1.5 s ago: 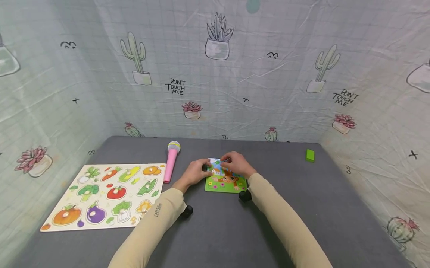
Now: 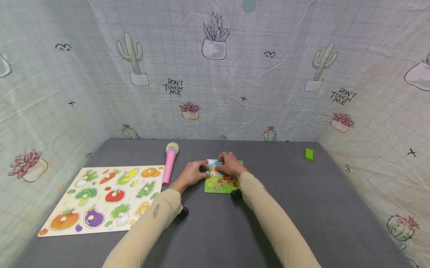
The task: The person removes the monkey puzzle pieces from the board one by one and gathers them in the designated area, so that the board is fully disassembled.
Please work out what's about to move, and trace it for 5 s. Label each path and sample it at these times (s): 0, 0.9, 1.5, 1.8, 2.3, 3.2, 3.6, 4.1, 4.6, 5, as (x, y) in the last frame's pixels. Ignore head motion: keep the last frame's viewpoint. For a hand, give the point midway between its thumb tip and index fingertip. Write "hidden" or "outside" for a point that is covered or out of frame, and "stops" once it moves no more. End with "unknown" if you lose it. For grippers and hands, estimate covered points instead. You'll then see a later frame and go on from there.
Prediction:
corner puzzle piece with sky and treetop: (214, 164) (228, 157) (252, 157) stops
right hand: (216, 165) (228, 156) (254, 156) (255, 156) (253, 159) (220, 165) (217, 168) (218, 167) (223, 166) (223, 165)

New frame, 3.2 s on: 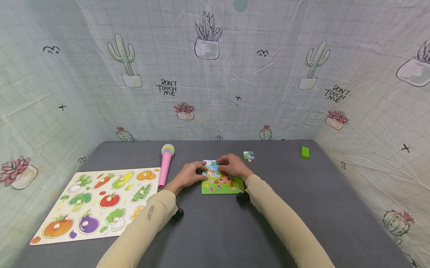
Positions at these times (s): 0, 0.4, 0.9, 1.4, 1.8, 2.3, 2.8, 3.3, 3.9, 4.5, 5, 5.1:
edge puzzle piece with monkey tail: (220, 165) (220, 165) (219, 165) (220, 165) (222, 164) (235, 158) (260, 153) stops
right hand: (216, 166) (213, 168) (214, 168) (219, 166) (219, 165) (237, 156) (264, 152) (266, 154) stops

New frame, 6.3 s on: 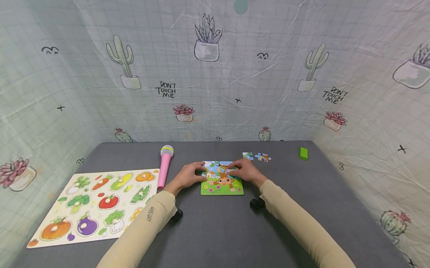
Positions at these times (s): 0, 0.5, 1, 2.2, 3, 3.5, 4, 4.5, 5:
corner puzzle piece with branch: (232, 165) (232, 165) (232, 165) (232, 165) (239, 160) (268, 153) (283, 159) (278, 157) (276, 158)
right hand: (227, 172) (227, 172) (227, 171) (227, 170) (237, 161) (267, 154) (285, 158) (280, 158) (277, 160)

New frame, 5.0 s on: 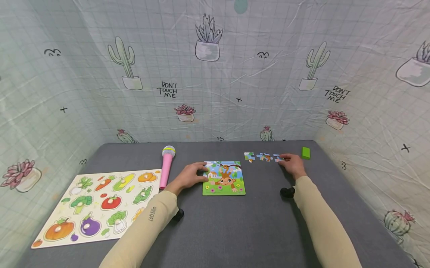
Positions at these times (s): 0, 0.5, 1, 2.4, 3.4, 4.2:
right hand: (279, 160) (278, 158) (234, 161) (212, 176) stops

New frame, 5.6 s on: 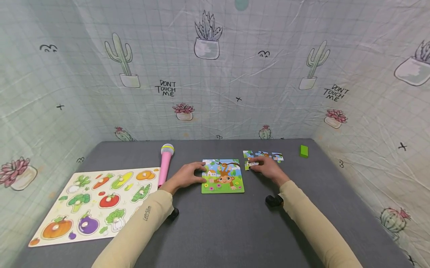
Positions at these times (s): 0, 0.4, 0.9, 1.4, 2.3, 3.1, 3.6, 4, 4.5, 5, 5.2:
right hand: (250, 165) (250, 166) (249, 168) (251, 167) (246, 164) (223, 171) (220, 174) stops

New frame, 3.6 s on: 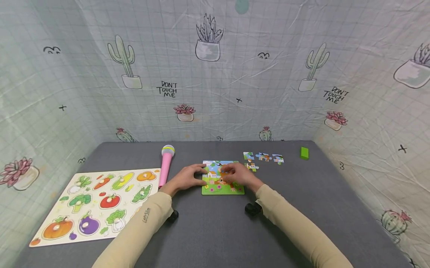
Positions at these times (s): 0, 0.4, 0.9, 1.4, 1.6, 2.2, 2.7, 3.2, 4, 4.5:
puzzle piece with monkey body: (222, 176) (222, 176) (222, 176) (222, 176) (222, 176) (223, 175) (223, 174) (229, 172) (262, 161) (265, 166)
right hand: (221, 175) (220, 177) (219, 176) (219, 176) (219, 176) (218, 176) (219, 176) (226, 169) (262, 159) (265, 165)

